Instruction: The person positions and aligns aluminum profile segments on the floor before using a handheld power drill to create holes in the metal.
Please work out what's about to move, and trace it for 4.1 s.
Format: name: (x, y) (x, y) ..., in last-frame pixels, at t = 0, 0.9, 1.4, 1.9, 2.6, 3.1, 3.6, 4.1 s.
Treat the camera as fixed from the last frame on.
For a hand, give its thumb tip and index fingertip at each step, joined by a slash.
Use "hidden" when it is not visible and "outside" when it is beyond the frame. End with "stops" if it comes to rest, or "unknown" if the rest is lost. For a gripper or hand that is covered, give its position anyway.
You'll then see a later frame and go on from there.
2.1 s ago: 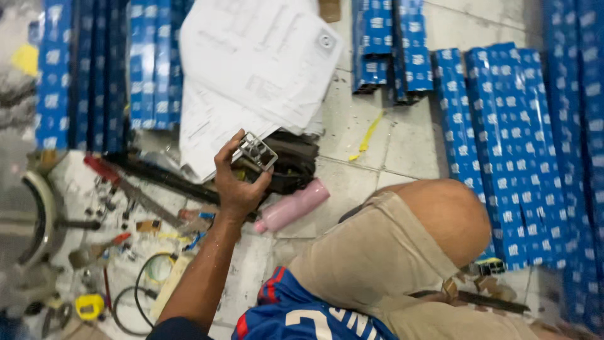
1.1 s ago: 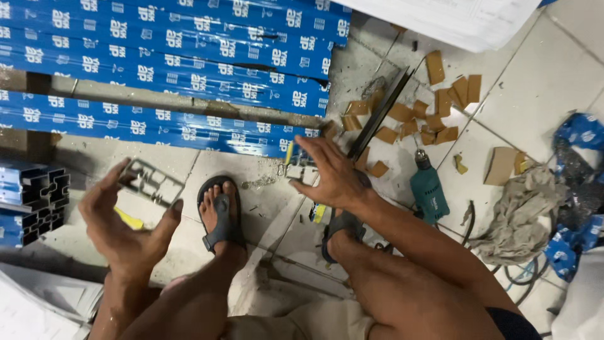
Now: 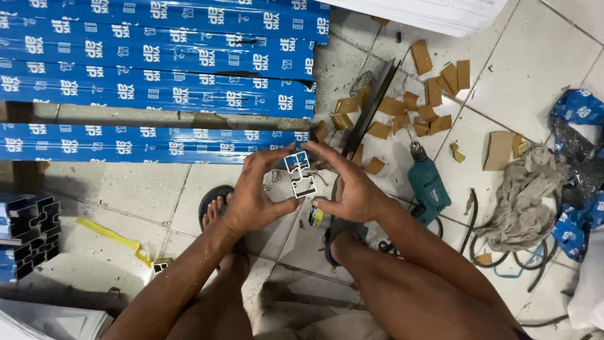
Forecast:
short aluminum profile offcut: (300, 175) (309, 161) (308, 155) (300, 149) stops
left hand: (296, 200)/(286, 157) (302, 182)/(302, 137) (300, 177)/(300, 131) (299, 169)/(300, 121) (300, 164)/(303, 118) (299, 166)/(302, 122) (300, 166)/(303, 123) (300, 167)/(305, 127)
right hand: (311, 203)/(309, 141) (317, 182)/(317, 138) (317, 177)/(317, 135) (305, 168)/(308, 127) (305, 169)/(310, 125) (319, 176)/(331, 140) (321, 190)/(328, 147) (324, 189)/(329, 147)

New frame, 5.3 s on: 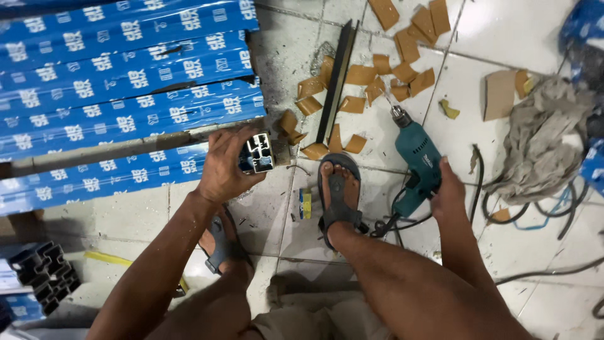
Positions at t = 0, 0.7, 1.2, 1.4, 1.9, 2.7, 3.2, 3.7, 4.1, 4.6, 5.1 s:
short aluminum profile offcut: (259, 153) (233, 184) (232, 188) (234, 184) (233, 181) (230, 189) (231, 190) hidden hidden hidden hidden
teal corded power drill: (418, 156) (553, 162) (301, 178) (270, 162) (260, 160) (252, 162) (250, 164) (249, 165) (247, 171) stops
left hand: (263, 165)/(256, 132) (273, 175)/(254, 137) (272, 175)/(254, 135) (267, 172)/(255, 134) (272, 172)/(255, 133) (267, 171)/(254, 131) (271, 174)/(252, 133) (271, 174)/(252, 132) (268, 173)/(251, 136) (267, 172)/(251, 144) (264, 170)/(251, 141)
right hand: (443, 153)/(439, 162) (589, 209)/(518, 159) (274, 256)/(295, 186) (245, 227)/(258, 139) (240, 217)/(248, 136) (237, 205)/(258, 163) (240, 208)/(261, 165) (243, 206)/(260, 164) (245, 207)/(259, 169) (246, 204)/(254, 164) (241, 206)/(249, 158)

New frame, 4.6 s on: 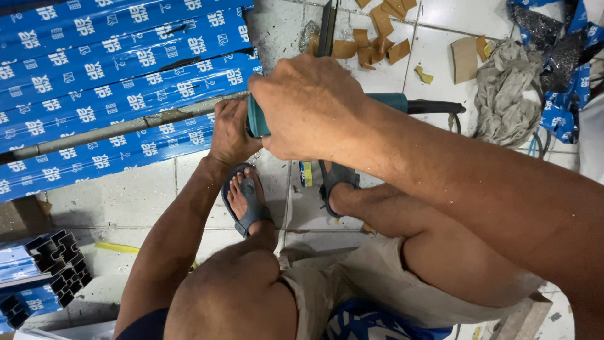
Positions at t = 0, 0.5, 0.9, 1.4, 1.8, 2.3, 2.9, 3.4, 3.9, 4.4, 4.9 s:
short aluminum profile offcut: hidden hidden hidden hidden hidden (272, 111) (266, 104) (250, 37) (233, 37) (233, 37) (225, 44)
teal corded power drill: (262, 115) (261, 113) (259, 115) (257, 115) (264, 129) (360, 81) (371, 87) (357, 87) (360, 88) (356, 87) (350, 89)
long aluminum profile in blue film: (126, 104) (126, 104) (126, 104) (126, 104) (126, 104) (126, 104) (126, 104) (126, 104) (118, 107) (112, 120) (119, 121)
left hand: (274, 131)/(258, 106) (271, 130)/(258, 102) (264, 129)/(255, 119) (262, 126)/(256, 119) (259, 125)/(258, 108) (265, 141)/(256, 102) (266, 142)/(251, 103) (238, 34)/(243, 68) (235, 100)/(208, 62) (211, 113)/(175, 76) (247, 105)/(215, 53)
right hand: (269, 133)/(273, 98) (265, 136)/(268, 92) (268, 133)/(269, 102) (272, 123)/(268, 101) (289, 124)/(281, 110) (384, 100)/(379, 75) (381, 110)/(371, 64) (365, 113)/(363, 75) (365, 115)/(360, 75) (362, 110)/(350, 81) (357, 111)/(353, 81)

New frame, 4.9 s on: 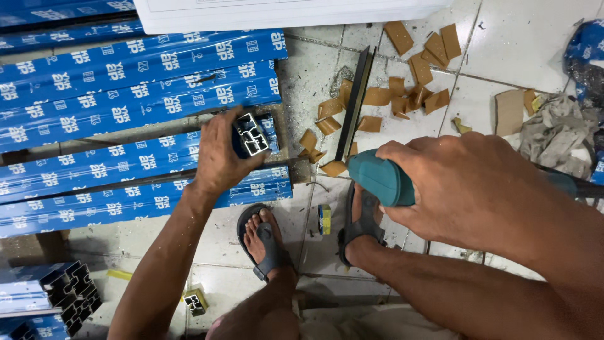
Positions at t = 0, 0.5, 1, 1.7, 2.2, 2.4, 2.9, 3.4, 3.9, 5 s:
short aluminum profile offcut: (251, 135) (272, 129) (281, 126) (282, 124) (286, 125) (288, 125) (288, 126) (288, 128) (289, 133) (243, 161)
teal corded power drill: (382, 178) (389, 173) (389, 173) (389, 171) (389, 172) (390, 172) (389, 173) (389, 173) (384, 175) (272, 177)
left hand: (269, 158)/(240, 107) (271, 158)/(260, 111) (274, 158)/(259, 107) (269, 156)/(255, 110) (271, 155)/(260, 115) stops
right hand: (389, 206)/(387, 168) (398, 202)/(385, 156) (387, 205)/(392, 164) (372, 212)/(381, 158) (378, 218)/(387, 157) (387, 213)/(398, 161) (381, 213)/(388, 155) (382, 216)/(389, 166) (391, 221)/(393, 169) (276, 207)/(273, 137)

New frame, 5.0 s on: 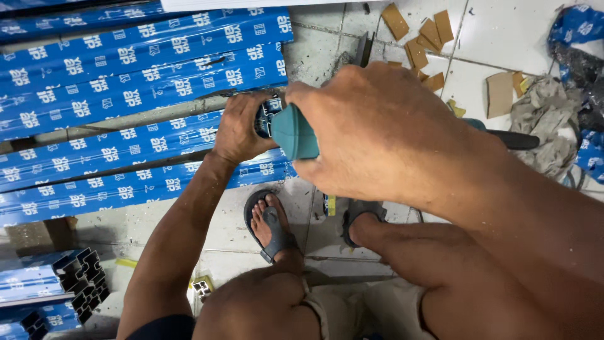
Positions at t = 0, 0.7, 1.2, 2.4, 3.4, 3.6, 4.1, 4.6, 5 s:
teal corded power drill: (297, 132) (278, 138) (273, 137) (273, 140) (271, 140) (272, 143) (336, 97) (323, 105) (284, 109)
left hand: (289, 135)/(271, 96) (283, 132)/(270, 97) (287, 136)/(271, 99) (284, 134)/(271, 97) (275, 126)/(271, 100) (275, 126)/(271, 99) (288, 137)/(270, 94) (291, 140)/(271, 97) (285, 134)/(269, 94)
right hand: (303, 159)/(297, 96) (291, 162)/(291, 113) (275, 163)/(292, 120) (279, 165)/(290, 124) (279, 160)/(289, 125) (286, 163)/(294, 124) (349, 124)/(344, 65) (337, 130)/(341, 78) (293, 135)/(292, 79)

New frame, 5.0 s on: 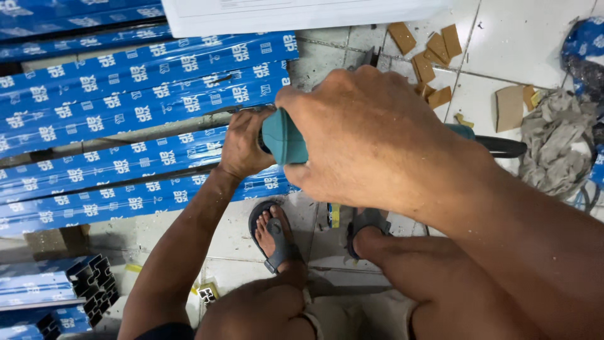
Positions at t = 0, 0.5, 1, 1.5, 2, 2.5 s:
teal corded power drill: (286, 137) (274, 135) (253, 136) (259, 138) stops
left hand: (290, 149)/(274, 111) (291, 149)/(271, 110) (276, 143)/(271, 132) (285, 143)/(273, 117) (296, 155)/(274, 111) (293, 153)/(272, 112)
right hand: (294, 163)/(295, 108) (276, 166)/(290, 114) (268, 155)/(274, 130) (265, 159)/(282, 131) (269, 163)/(283, 138) (263, 168)/(271, 124)

